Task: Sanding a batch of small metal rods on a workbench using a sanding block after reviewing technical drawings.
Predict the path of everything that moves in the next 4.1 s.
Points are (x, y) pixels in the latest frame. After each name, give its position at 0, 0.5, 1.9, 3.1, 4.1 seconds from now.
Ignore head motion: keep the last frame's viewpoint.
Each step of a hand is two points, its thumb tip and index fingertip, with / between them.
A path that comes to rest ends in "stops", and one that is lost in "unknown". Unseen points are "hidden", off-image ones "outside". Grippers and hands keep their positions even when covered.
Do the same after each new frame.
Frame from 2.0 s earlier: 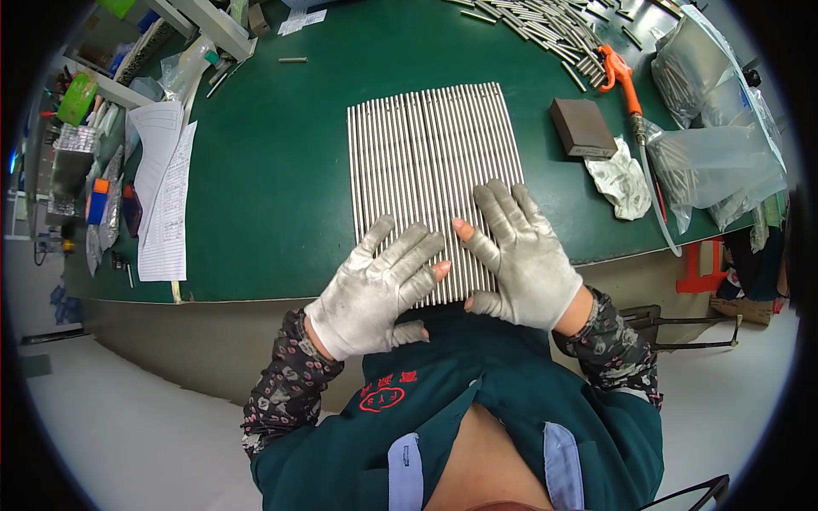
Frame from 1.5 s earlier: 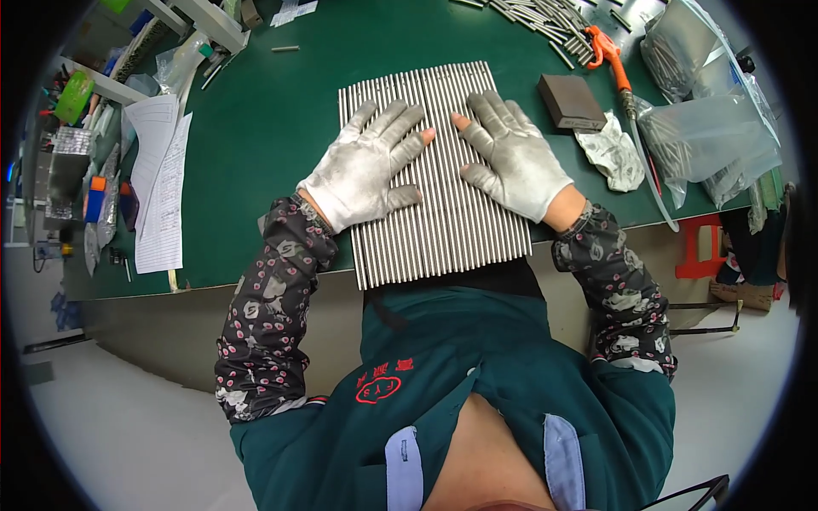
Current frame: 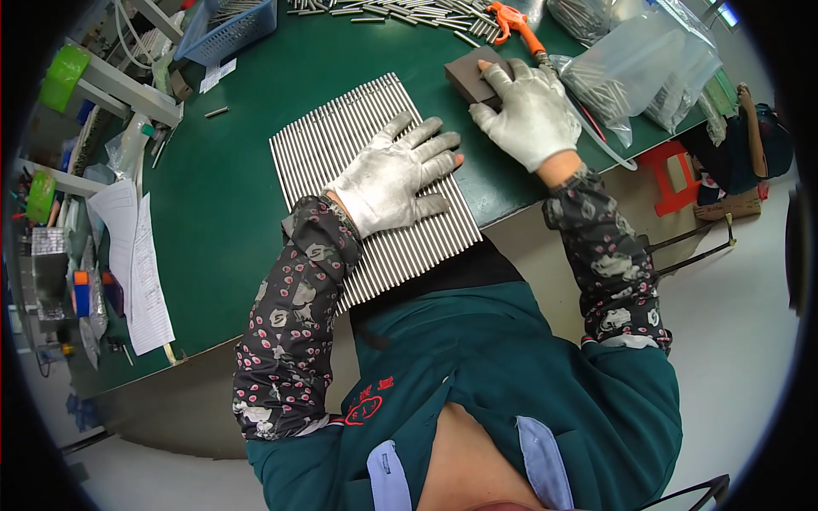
brown sanding block: (479, 79) (515, 174) (457, 250) (537, 227) (408, 274)
right hand: (479, 110)/(489, 69) (496, 210)/(506, 159) (447, 284)/(436, 240) (520, 246)/(535, 200) (402, 313)/(366, 278)

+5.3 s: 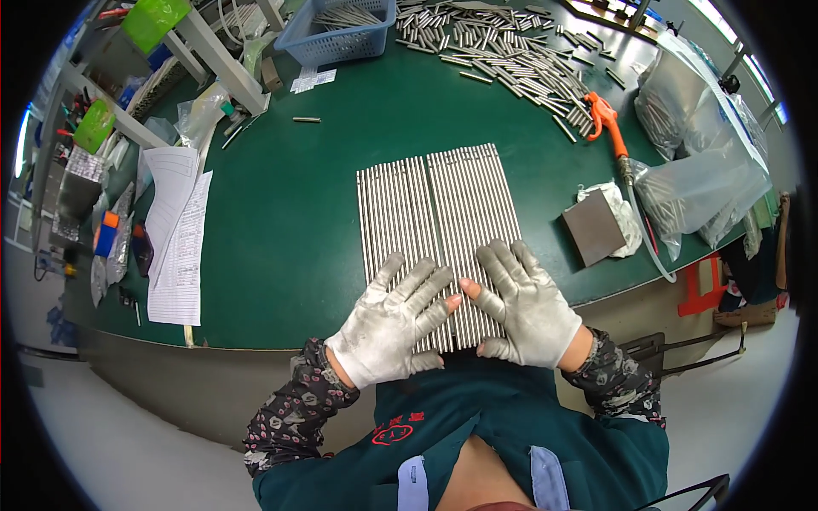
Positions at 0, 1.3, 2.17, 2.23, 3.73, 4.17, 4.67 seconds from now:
batch of long metal rods: (437, 245) (390, 255) (388, 256) (387, 257) (299, 270) (261, 284) (259, 287)
left hand: (446, 366)/(462, 295) (393, 378)/(390, 307) (397, 378)/(401, 307) (394, 378)/(398, 307) (302, 328)/(271, 267) (243, 310)/(223, 263) (249, 314)/(221, 260)
right hand: (473, 355)/(464, 278) (450, 345)/(443, 266) (447, 344)/(439, 266) (444, 345)/(436, 268) (367, 264)/(397, 252) (299, 280)/(327, 273) (328, 310)/(334, 291)

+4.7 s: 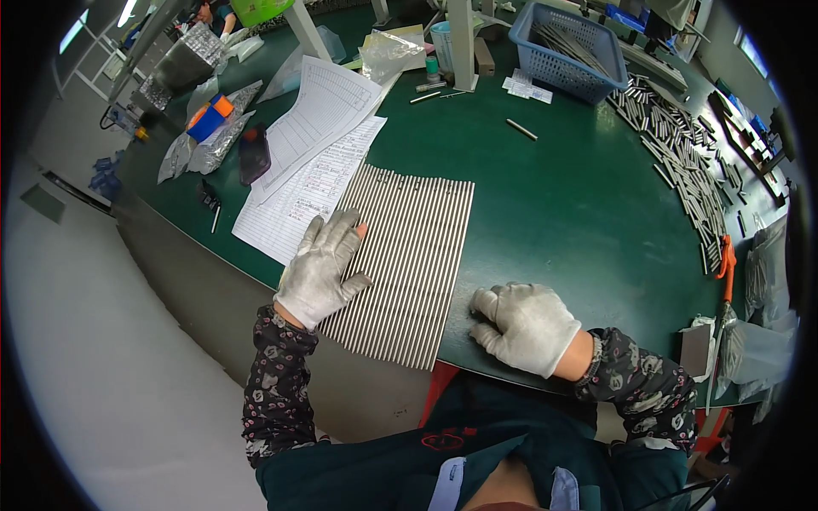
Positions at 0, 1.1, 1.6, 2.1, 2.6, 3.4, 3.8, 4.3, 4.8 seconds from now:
batch of long metal rods: hidden (565, 53) (572, 54) (575, 54) (614, 80) (577, 320) (579, 320) (579, 323) (579, 327)
left hand: (376, 290)/(365, 218) (456, 332)/(478, 269) (457, 336)/(483, 271) (465, 325)/(477, 274) (461, 308)/(471, 255) (588, 358)/(612, 297) (579, 353)/(616, 308) (561, 356)/(583, 288) (578, 368)/(608, 319)
right hand: (477, 329)/(486, 312) (578, 65)/(596, 63) (584, 85)/(595, 82) (605, 60)/(609, 58) (645, 140)/(650, 133) (565, 368)/(576, 337) (594, 367)/(617, 362) (598, 353)/(616, 362) (588, 393)/(606, 348)

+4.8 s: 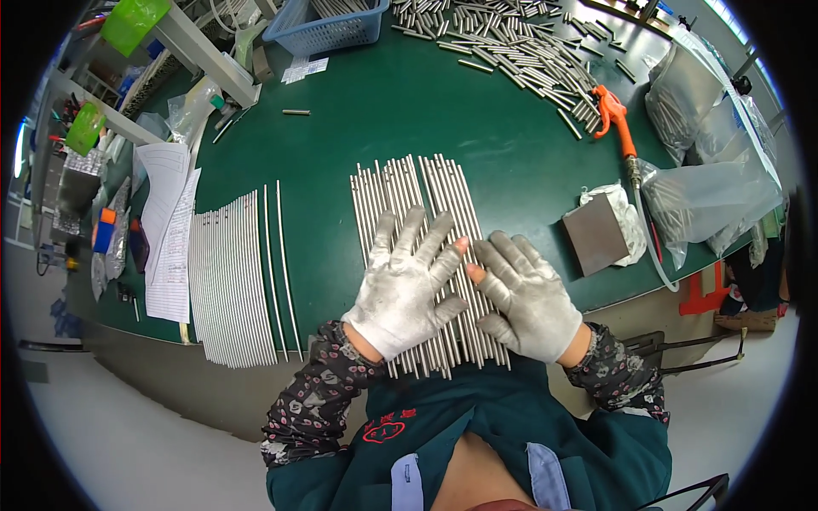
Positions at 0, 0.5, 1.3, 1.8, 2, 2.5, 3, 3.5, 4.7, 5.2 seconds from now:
left hand: (456, 304)/(462, 241) (453, 326)/(464, 249) (444, 392)/(444, 316) (437, 399)/(448, 327) (448, 393)/(461, 314) (458, 385)/(466, 307) (457, 370)/(457, 300) (429, 390)/(415, 296) (427, 381)/(396, 299) (414, 367)/(381, 293)
right hand: (477, 327)/(471, 273) (492, 331)/(488, 259) (493, 388)/(467, 324) (470, 381)/(461, 314) (476, 384)/(464, 304) (472, 385)/(465, 300) (466, 368)/(467, 297) (469, 370)/(469, 293) stops

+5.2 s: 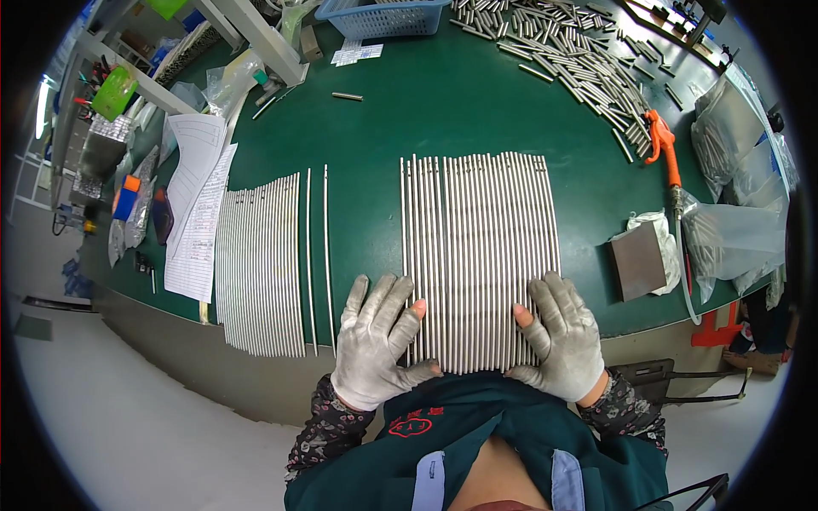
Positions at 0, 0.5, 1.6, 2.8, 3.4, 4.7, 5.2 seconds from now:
brown sanding block: (638, 261) (638, 261) (638, 261) (638, 261) (628, 255) (581, 157) (581, 155)
left hand: (446, 372)/(425, 295) (441, 394)/(437, 304) (481, 383)/(481, 300) (503, 388)/(521, 302) (522, 384)/(558, 316) (529, 384)/(562, 320) (529, 382)/(561, 318)
right hand: (502, 381)/(512, 305) (501, 379)/(513, 302) (493, 376)/(510, 302) (524, 371)/(540, 306) (602, 282)/(635, 233) (563, 164)/(572, 144) (562, 159)/(572, 141)

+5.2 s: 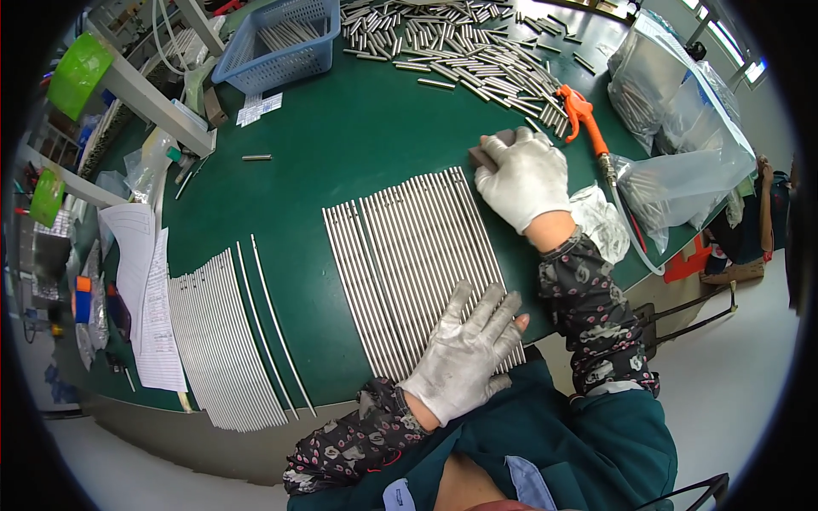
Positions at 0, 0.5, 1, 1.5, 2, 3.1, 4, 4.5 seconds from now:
brown sanding block: (498, 155) (494, 151) (496, 158) (462, 165) (489, 161) (412, 177) (417, 174) (488, 152)
left hand: (507, 385)/(520, 317) (505, 384)/(518, 317) (480, 380)/(501, 302) (483, 327)/(501, 257) (491, 320)/(506, 256) (494, 320)/(503, 256) (503, 321)/(510, 254) (481, 335)/(507, 257)
right hand: (480, 164)/(486, 143) (478, 163)/(480, 142) (488, 177)/(490, 145) (458, 188)/(456, 148) (462, 177)/(464, 153) (424, 193)/(420, 164) (425, 191)/(422, 158) (483, 164)/(482, 137)

